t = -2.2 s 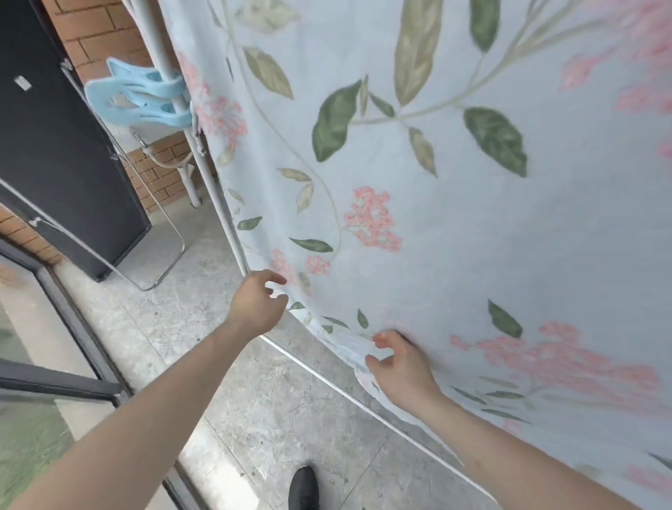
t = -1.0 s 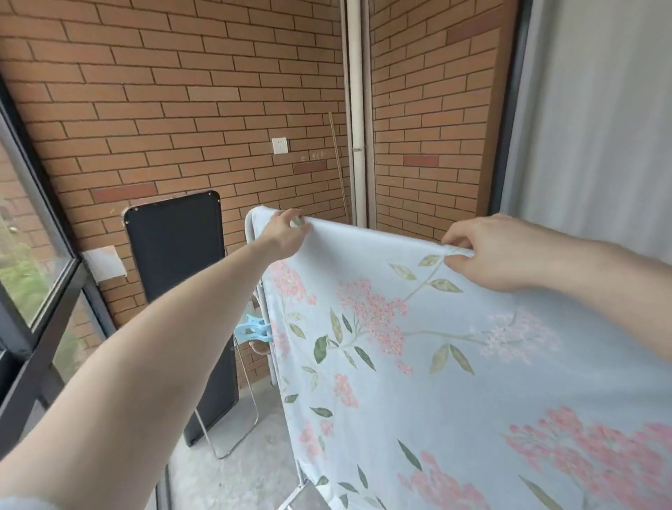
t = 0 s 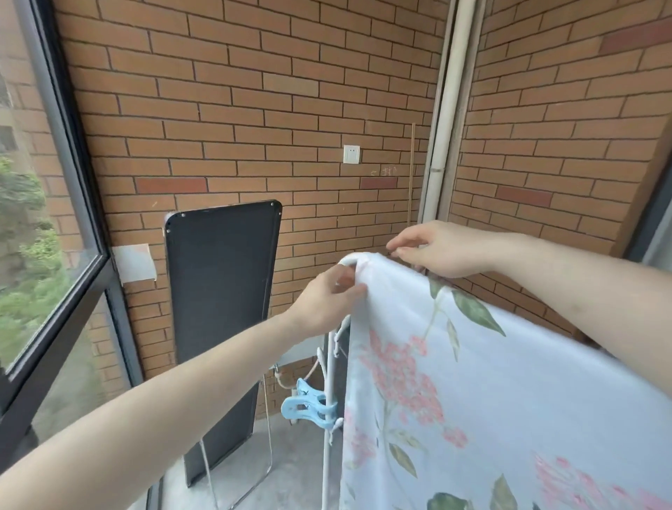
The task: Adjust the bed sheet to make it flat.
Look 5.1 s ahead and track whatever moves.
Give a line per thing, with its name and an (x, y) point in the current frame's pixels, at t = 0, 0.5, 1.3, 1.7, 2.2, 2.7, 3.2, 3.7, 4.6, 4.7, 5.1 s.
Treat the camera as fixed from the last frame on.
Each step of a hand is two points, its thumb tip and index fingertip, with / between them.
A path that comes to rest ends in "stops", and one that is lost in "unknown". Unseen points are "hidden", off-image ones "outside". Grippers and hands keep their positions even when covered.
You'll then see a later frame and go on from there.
floral bed sheet: (483, 410) (456, 388) (472, 410) (519, 462) outside outside outside hidden hidden hidden hidden
left hand: (363, 283)/(362, 282) (348, 239)/(349, 252) (339, 251)/(340, 264) (410, 263)/(419, 252) (439, 257)/(399, 288) outside outside unknown
right hand: (394, 248)/(386, 245) (363, 241)/(373, 248) (364, 243)/(375, 255) (417, 294)/(418, 283) outside unknown

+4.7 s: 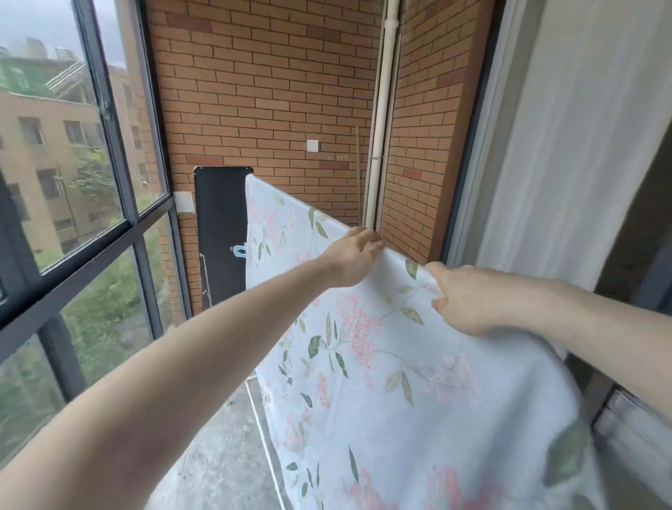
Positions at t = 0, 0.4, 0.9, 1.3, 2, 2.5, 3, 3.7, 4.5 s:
floral bed sheet: (368, 363) (428, 415) (472, 441) (537, 403) (508, 375) (461, 364) (426, 377) (398, 405) (329, 431)
left hand: (378, 239)/(376, 237) (443, 280)/(438, 260) (441, 366)/(444, 327) (573, 338)/(529, 321) (543, 386)/(538, 380) (474, 428)/(509, 487) outside outside outside
right hand: (429, 293)/(428, 273) (472, 302)/(450, 290) (457, 293)/(464, 311) (480, 286)/(456, 274) (430, 284)/(413, 271) (389, 294)/(379, 286) (347, 292)/(329, 285) (337, 295)/(324, 282) outside

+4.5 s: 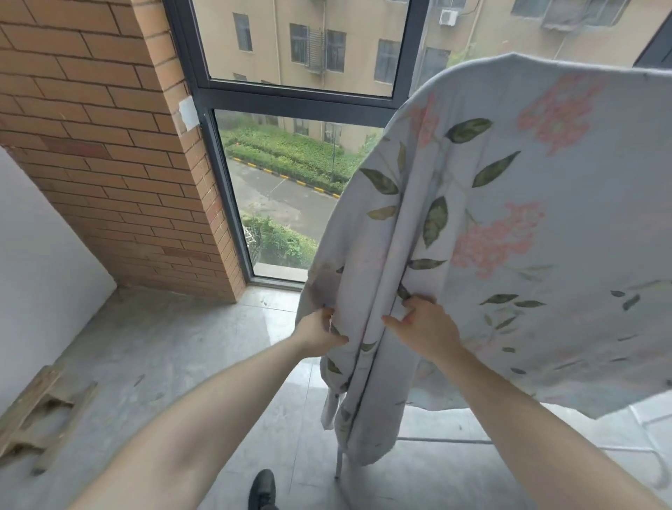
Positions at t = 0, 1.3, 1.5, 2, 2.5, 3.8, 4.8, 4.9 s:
floral bed sheet: (494, 242) (540, 265) (566, 269) (560, 265) (662, 260) outside outside outside
left hand: (349, 340)/(338, 317) (359, 297)/(350, 282) (411, 264)/(395, 255) (364, 240)/(343, 248) (601, 117)/(584, 97) outside outside outside
right hand: (381, 314)/(397, 313) (405, 358)/(403, 363) (425, 315)/(437, 302) (418, 264)/(423, 266) (538, 255)/(535, 248) outside outside outside

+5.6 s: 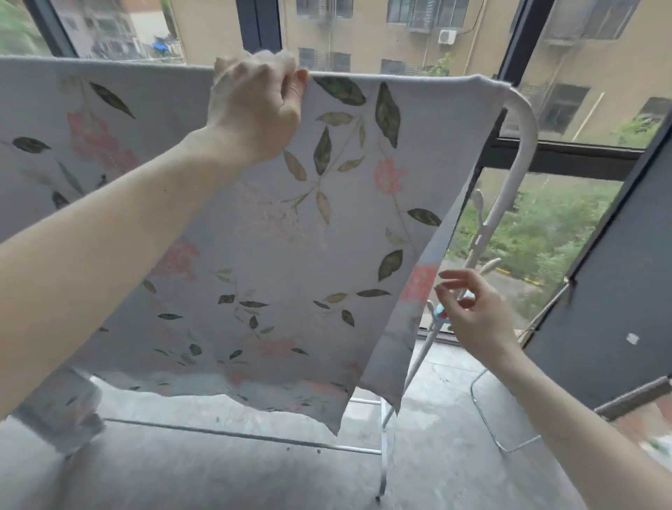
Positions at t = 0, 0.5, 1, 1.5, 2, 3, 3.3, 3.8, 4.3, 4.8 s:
floral bed sheet: (231, 237) (189, 216) (201, 232) (201, 232) (219, 243) (351, 200) (330, 224) (321, 257) (328, 261) (329, 244)
left hand: (296, 65)/(282, 89) (360, 194)/(345, 150) (368, 283)/(351, 256) (402, 283)/(381, 262) (377, 286)/(361, 262) (447, 329)/(435, 317) (434, 344)/(433, 338) (389, 348)/(381, 344) (397, 347)/(412, 340) (437, 332)/(436, 349)
right hand: (438, 284)/(439, 277) (451, 290)/(456, 273) (495, 208)/(507, 184) (473, 226)/(460, 231) (466, 253)/(443, 261) (429, 310)/(416, 309) (439, 354)/(406, 349) (403, 349)/(408, 353) (401, 351)/(407, 354) (390, 310)/(379, 314)

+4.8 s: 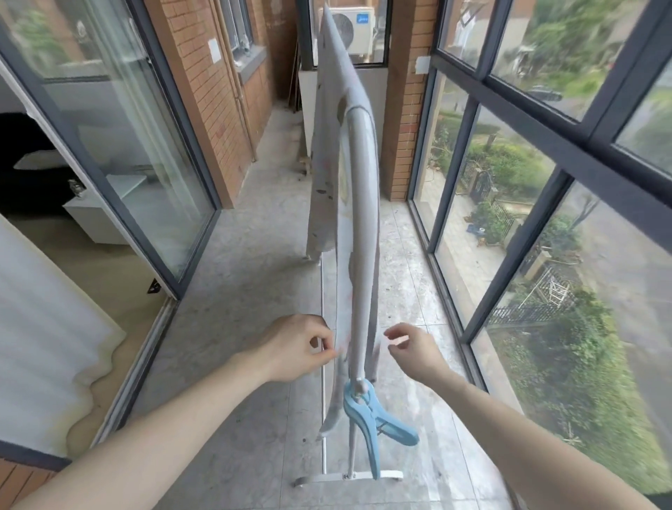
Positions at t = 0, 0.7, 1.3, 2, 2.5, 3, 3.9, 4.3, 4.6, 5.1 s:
floral bed sheet: (331, 189) (332, 124) (338, 121) (371, 225) (375, 206) (375, 206) (368, 163) (381, 177) (377, 184) (383, 174)
left hand: (339, 347)/(326, 354) (349, 197)/(350, 192) (343, 142)/(319, 151) (448, 85)/(453, 104) (286, 65)/(317, 55) (257, 66)/(277, 51) (300, 26)/(311, 14) (320, 13)/(332, 19) (329, 10)/(335, 19) outside/(330, 5)
right hand: (397, 342)/(387, 332) (387, 185)/(383, 174) (384, 196)/(373, 192) (417, 237)/(421, 242) (298, 12)/(392, 26) (258, 66)/(286, 37) (318, 23)/(328, 30) (324, 8)/(336, 39) (329, 7)/(328, 46) (331, 13)/(330, 31)

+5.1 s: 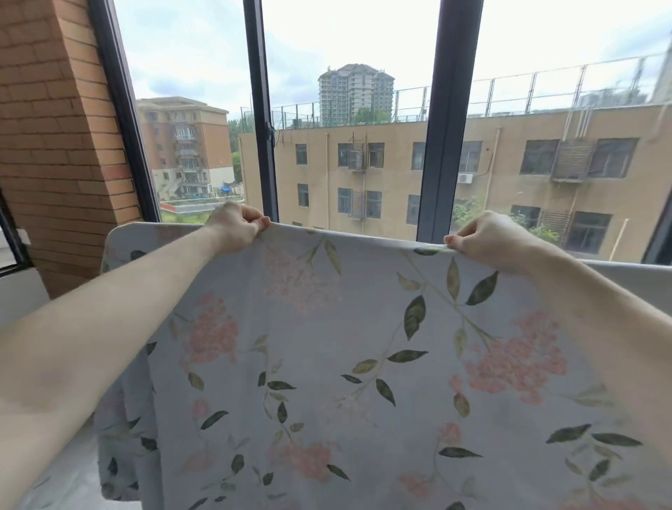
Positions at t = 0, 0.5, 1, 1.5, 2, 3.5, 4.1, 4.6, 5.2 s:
floral bed sheet: (378, 368) (370, 362) (347, 354) (318, 344) (320, 346) (319, 335) (323, 353) (330, 353) (453, 382)
left hand: (270, 217)/(271, 224) (276, 223)/(266, 244) (228, 212)/(238, 217) (94, 243)/(99, 219) (101, 225)/(107, 230) (127, 181)/(122, 185) (153, 214)/(144, 224) (220, 220)/(211, 242) (451, 261)/(438, 255)
right hand: (447, 237)/(452, 256) (460, 236)/(484, 257) (298, 237)/(304, 241) (269, 230)/(291, 253) (275, 231)/(298, 254) (301, 211)/(305, 224) (299, 223)/(318, 252) (341, 237)/(365, 261) (538, 280)/(542, 257)

